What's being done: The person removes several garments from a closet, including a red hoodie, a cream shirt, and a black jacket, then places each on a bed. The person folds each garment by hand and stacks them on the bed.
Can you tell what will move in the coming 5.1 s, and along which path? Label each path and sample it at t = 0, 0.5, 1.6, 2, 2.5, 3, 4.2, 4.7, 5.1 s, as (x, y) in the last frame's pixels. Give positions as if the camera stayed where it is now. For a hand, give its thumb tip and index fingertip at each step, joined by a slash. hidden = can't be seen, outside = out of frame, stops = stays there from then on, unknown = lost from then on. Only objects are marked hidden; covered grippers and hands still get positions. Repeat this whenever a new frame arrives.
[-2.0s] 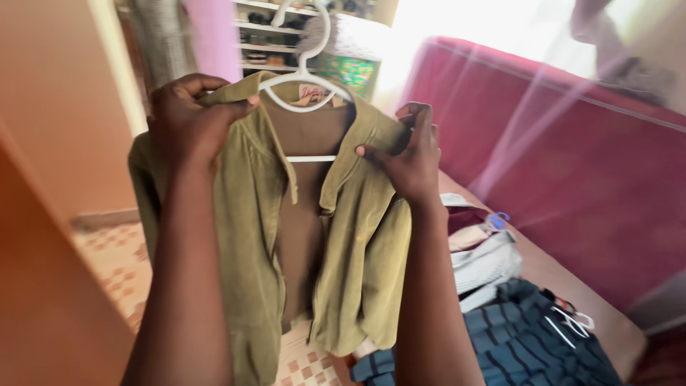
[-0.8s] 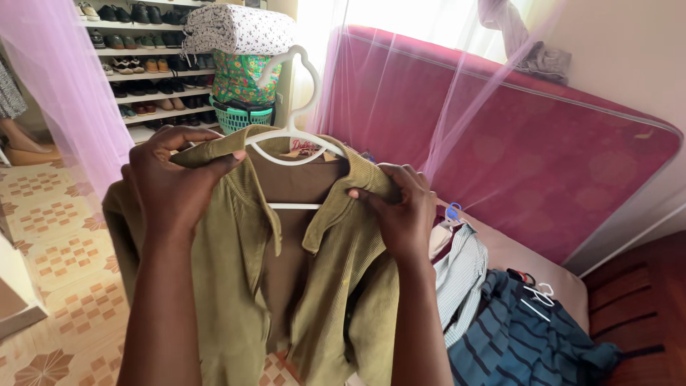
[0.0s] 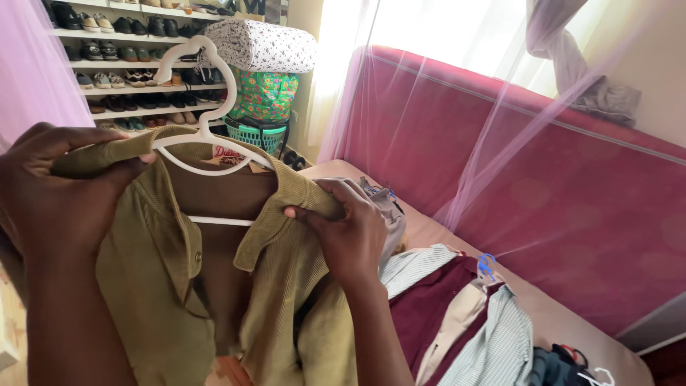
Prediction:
olive corduroy jacket on white hanger: (220, 268) (252, 231) (313, 190) (326, 185) (343, 185) (348, 210) (331, 231) stops
left hand: (147, 159)/(117, 138) (196, 107)/(182, 88) (311, 92)/(308, 84) (330, 101)/(329, 92) (351, 113)/(352, 107) (364, 141)/(364, 137) (353, 176)/(354, 166) (361, 153)/(361, 150) (358, 126)/(364, 126)
right hand: (288, 212)/(318, 186) (284, 154)/(303, 138) (349, 125)/(362, 121) (361, 131)/(375, 128) (381, 143)/(389, 139) (390, 166)/(396, 161) (367, 184)/(377, 182) (366, 155)/(374, 155) (364, 130)/(366, 132)

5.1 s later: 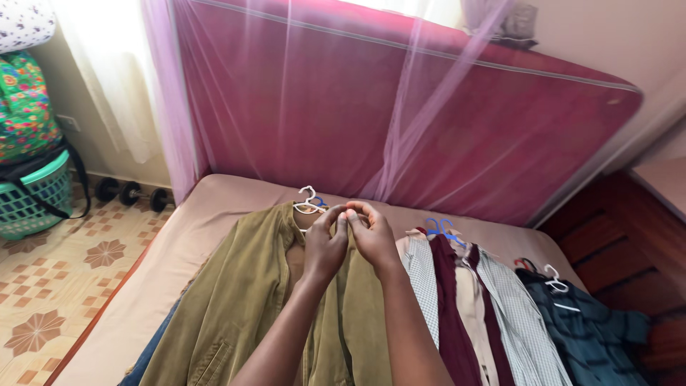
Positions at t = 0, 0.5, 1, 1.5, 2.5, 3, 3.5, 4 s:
left hand: (344, 215)/(346, 206) (375, 217)/(385, 208) (419, 235)/(432, 224) (646, 381)/(664, 357) unknown
right hand: (349, 211)/(345, 207) (386, 217)/(380, 207) (434, 239)/(427, 223) outside/(653, 346) unknown

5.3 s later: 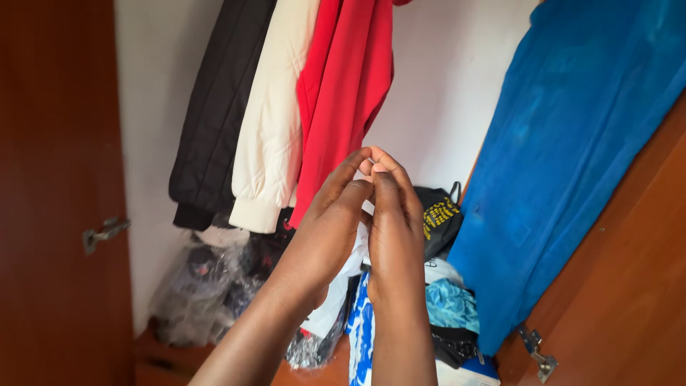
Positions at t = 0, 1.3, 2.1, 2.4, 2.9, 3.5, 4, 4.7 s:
coral-red hoodie on white hanger: (352, 91) (352, 91) (358, 61) (367, 56) (386, 41) (402, 48) (413, 51) (378, 34)
left hand: (369, 181)/(374, 155) outside outside outside outside outside outside outside
right hand: (384, 173)/(371, 155) outside outside outside outside outside outside outside

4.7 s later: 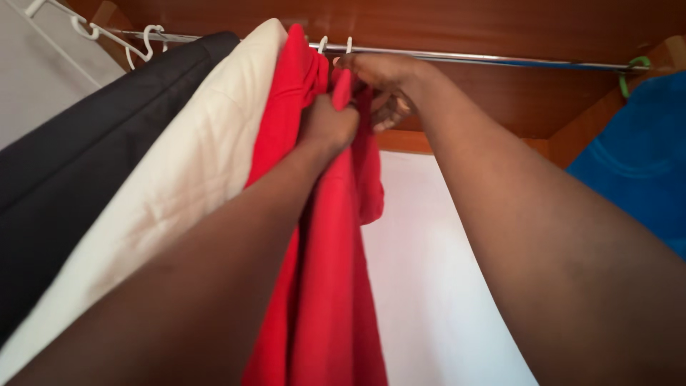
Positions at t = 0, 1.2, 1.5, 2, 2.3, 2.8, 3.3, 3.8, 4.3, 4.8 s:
coral-red hoodie on white hanger: (338, 247) (343, 246) (318, 243) (338, 247) (357, 248) (462, 310) (504, 361) hidden hidden hidden
left hand: (352, 106)/(344, 103) (345, 114)/(344, 92) (340, 122)/(340, 99) (358, 122)/(366, 85) (394, 141)/(388, 98) (497, 181)/(445, 142) (344, 153)/(291, 128) (227, 110)/(233, 170) unknown
right hand: (336, 59)/(345, 88) (329, 80)/(326, 88) (339, 88)/(338, 87) (366, 68)/(372, 69) (386, 82)/(403, 69) (452, 130)/(470, 101) (547, 61)/(546, 82) unknown

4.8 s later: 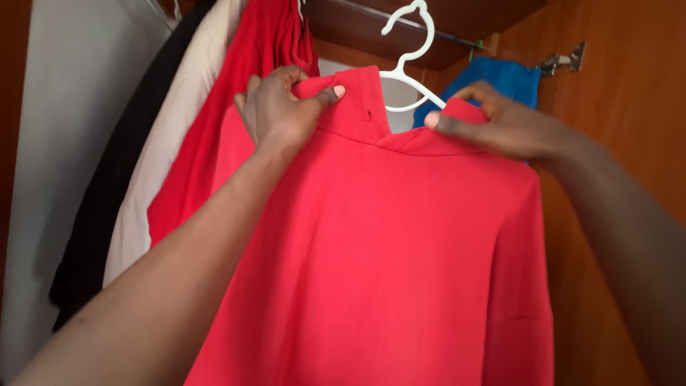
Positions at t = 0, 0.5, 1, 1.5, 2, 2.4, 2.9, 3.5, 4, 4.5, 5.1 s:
coral-red hoodie on white hanger: (381, 263) (387, 362) outside outside outside outside outside outside outside outside outside
left hand: (340, 94)/(306, 87) (356, 204)/(318, 200) (400, 379)/(369, 366) outside outside outside outside outside outside outside outside
right hand: (440, 126)/(458, 111) (458, 241)/(470, 192) (527, 377)/(501, 305) outside outside outside/(456, 380) outside outside outside outside outside

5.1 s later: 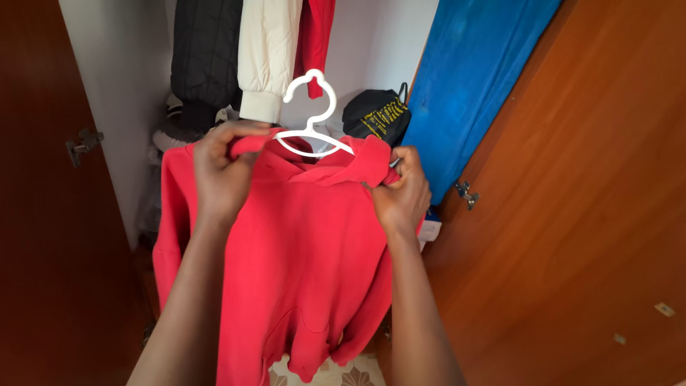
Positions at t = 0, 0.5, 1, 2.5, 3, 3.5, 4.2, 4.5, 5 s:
coral-red hoodie on white hanger: (300, 257) (306, 260) (299, 262) (287, 260) (298, 257) (300, 253) (310, 256) (325, 254) (366, 263)
left hand: (256, 151)/(265, 130) (249, 140)/(250, 146) (283, 157)/(265, 152) (262, 165)/(249, 143) (236, 157)/(237, 125) (262, 141)/(248, 137) (289, 138)/(269, 136) (308, 144)/(289, 141) (381, 156)/(365, 151)
right hand: (360, 172)/(389, 159) (360, 176)/(388, 168) (352, 188)/(383, 162) (351, 179)/(377, 165) (348, 184)/(373, 170) (349, 181)/(377, 155) (368, 165)/(393, 171) (386, 179)/(411, 186) (458, 211)/(484, 218)

